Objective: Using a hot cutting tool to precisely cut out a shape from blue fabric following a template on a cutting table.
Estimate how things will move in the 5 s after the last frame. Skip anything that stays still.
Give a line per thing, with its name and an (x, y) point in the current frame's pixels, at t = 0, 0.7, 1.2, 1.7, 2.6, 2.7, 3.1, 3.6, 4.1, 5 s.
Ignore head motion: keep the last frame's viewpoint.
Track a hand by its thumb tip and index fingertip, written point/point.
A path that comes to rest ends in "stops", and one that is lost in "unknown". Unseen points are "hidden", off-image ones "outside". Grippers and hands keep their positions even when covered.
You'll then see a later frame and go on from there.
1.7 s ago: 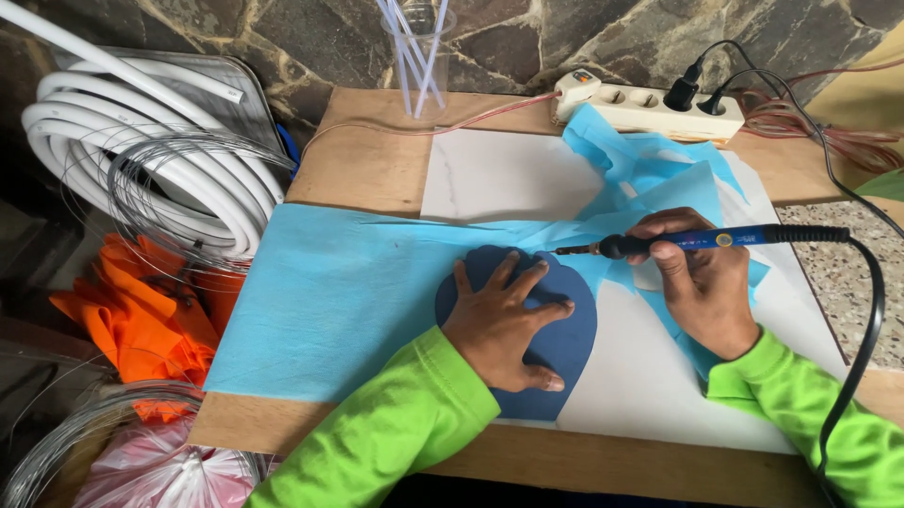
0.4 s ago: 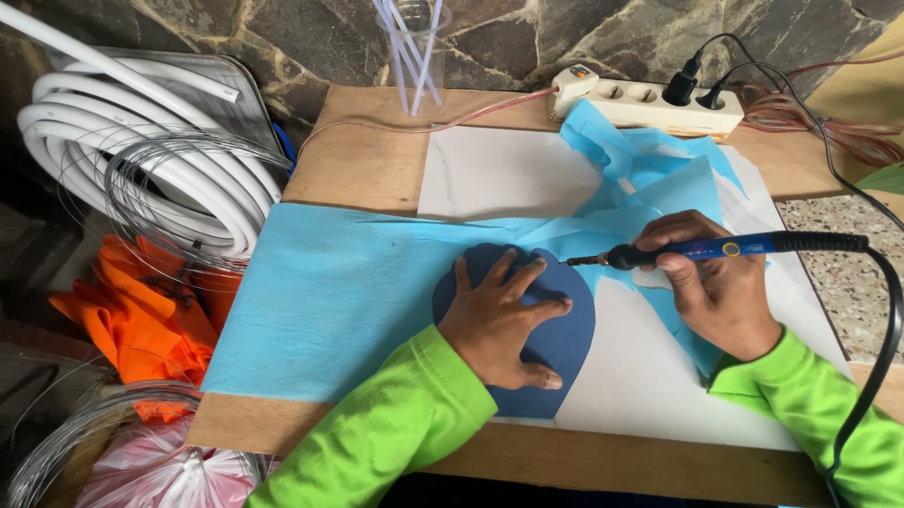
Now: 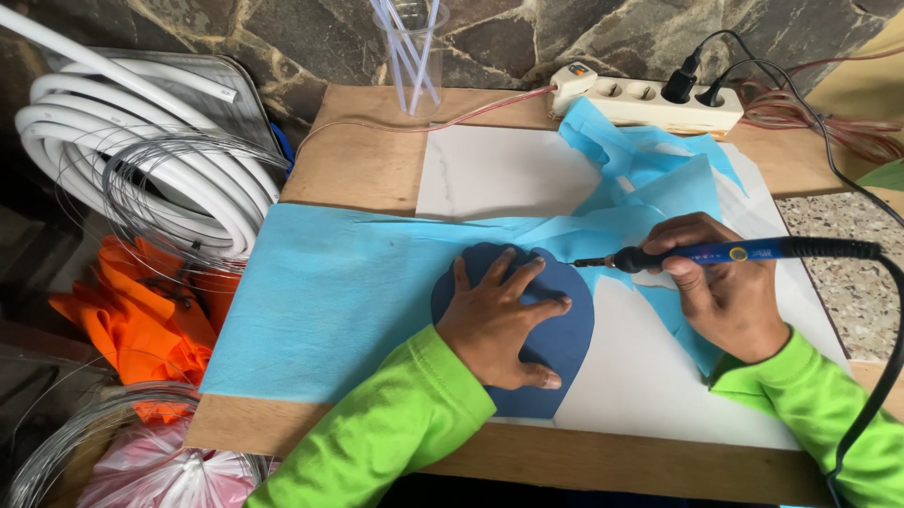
blue and black soldering iron: (698, 255) (700, 271) (670, 264) (649, 256) (647, 255) (612, 259) (594, 242) (681, 216) (648, 210) (632, 205)
left hand: (555, 390)/(569, 306) (556, 390)/(568, 305) (554, 389)/(568, 305) (553, 388)/(567, 305) (555, 390)/(568, 307) (558, 386)/(568, 309) (559, 383)/(569, 307) (558, 386)/(543, 283) (559, 385)/(553, 292) (557, 385)/(552, 292)
right hand: (675, 259)/(655, 249) (674, 281)/(660, 262) (646, 272)/(632, 256) (623, 265)/(616, 245) (636, 266)/(617, 259) (598, 275)/(588, 264) (573, 261)/(566, 242) (685, 231)/(650, 200) (631, 215)/(617, 211) (620, 210)/(606, 212)

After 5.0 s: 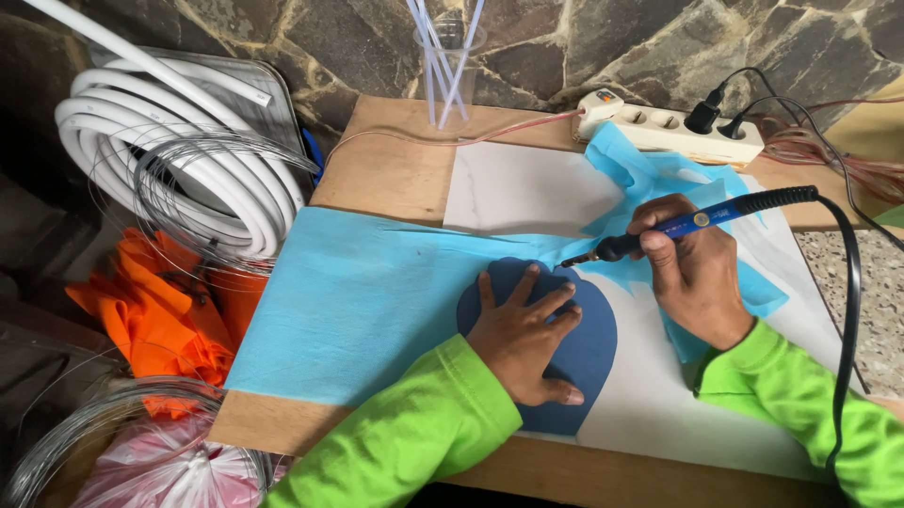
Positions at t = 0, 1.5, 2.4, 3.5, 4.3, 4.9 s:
blue and black soldering iron: (667, 230) (666, 238) (654, 244) (691, 242) (644, 230) (644, 233)
left hand: (582, 403)/(577, 310) (581, 402)/(577, 309) (579, 403)/(576, 310) (580, 408)/(580, 313) (580, 404)/(559, 300) (580, 406)/(559, 300)
right hand: (656, 234)/(638, 235) (653, 240)/(637, 242) (639, 251)/(625, 246) (685, 256)/(662, 211) (630, 237)/(613, 230) (629, 237)/(612, 234)

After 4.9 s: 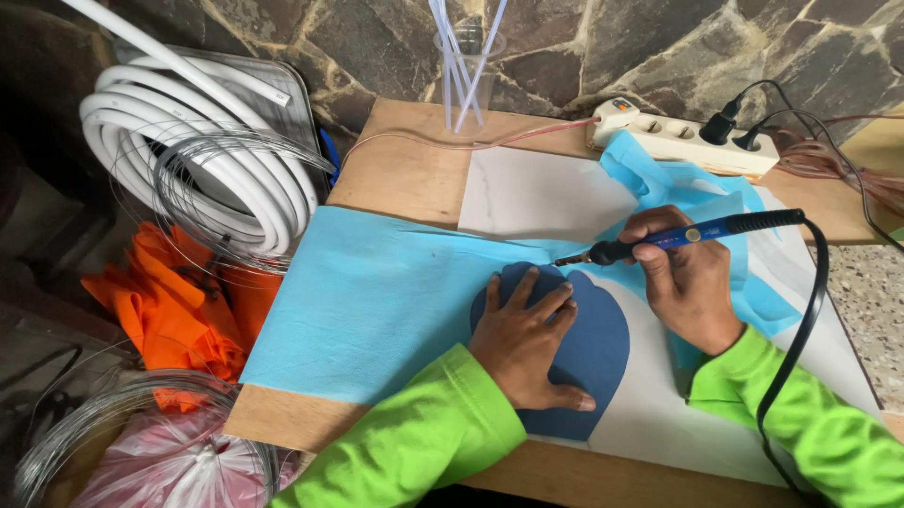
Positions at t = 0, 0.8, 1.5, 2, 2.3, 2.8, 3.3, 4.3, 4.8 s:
blue and black soldering iron: (661, 241) (675, 261) (660, 267) (661, 271) (648, 269) (637, 261) (645, 264) (651, 267) (630, 273)
right hand: (647, 245)/(629, 241) (666, 269)/(648, 257) (645, 277)/(631, 257) (631, 281)/(626, 266) (618, 278)/(611, 262) (609, 271)/(603, 255) (628, 275)/(614, 257) (634, 278)/(623, 258) (610, 283)/(602, 265)

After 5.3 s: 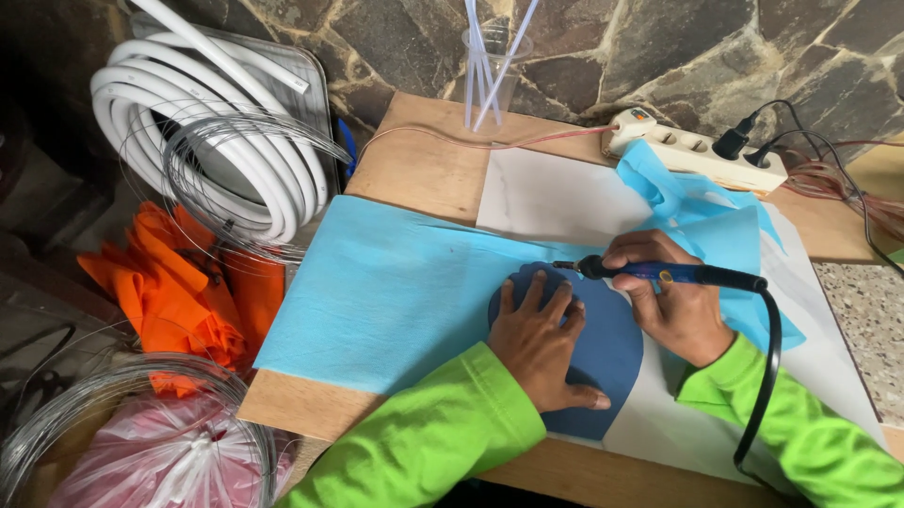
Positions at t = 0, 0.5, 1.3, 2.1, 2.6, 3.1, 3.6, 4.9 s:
blue and black soldering iron: (644, 271) (632, 266) (625, 256) (682, 260) (612, 266) (595, 258) (755, 233) (666, 263)
right hand: (624, 280)/(613, 262) (612, 276)/(603, 257) (606, 267)/(594, 252) (657, 255)/(650, 241) (618, 266)/(598, 272) (617, 260)/(574, 249) (759, 245)/(739, 204) (651, 268)/(634, 256)

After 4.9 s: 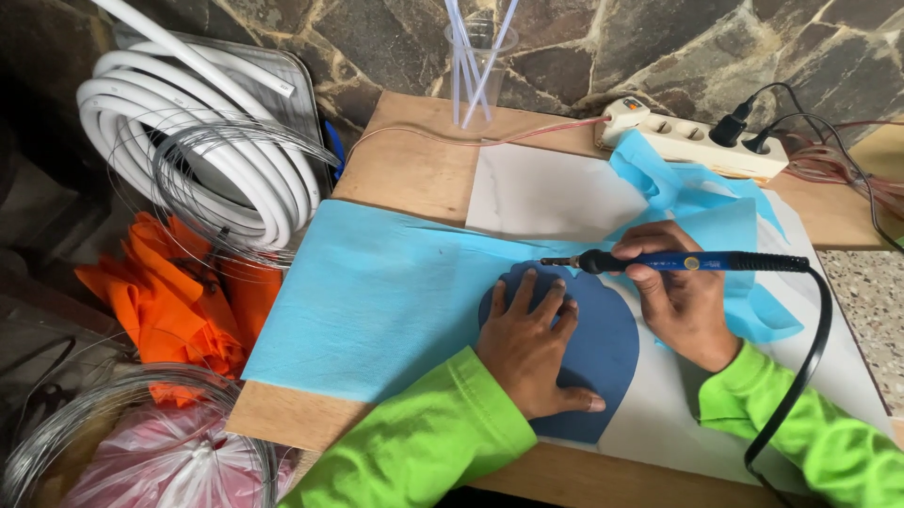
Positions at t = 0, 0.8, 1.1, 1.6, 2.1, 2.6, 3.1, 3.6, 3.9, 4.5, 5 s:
blue and black soldering iron: (654, 261) (660, 255) (669, 256) (660, 255) (737, 253) (629, 281) (604, 253) (749, 233) (716, 230) (643, 223) (635, 224)
right hand: (638, 266)/(621, 254) (648, 262)/(628, 249) (655, 263)/(636, 250) (648, 263)/(626, 249) (728, 261)/(702, 239) (646, 274)/(609, 287) (610, 248)/(580, 249) (742, 246)/(709, 201) (700, 238)/(667, 216) (628, 225)/(613, 224) (619, 225)/(607, 225)

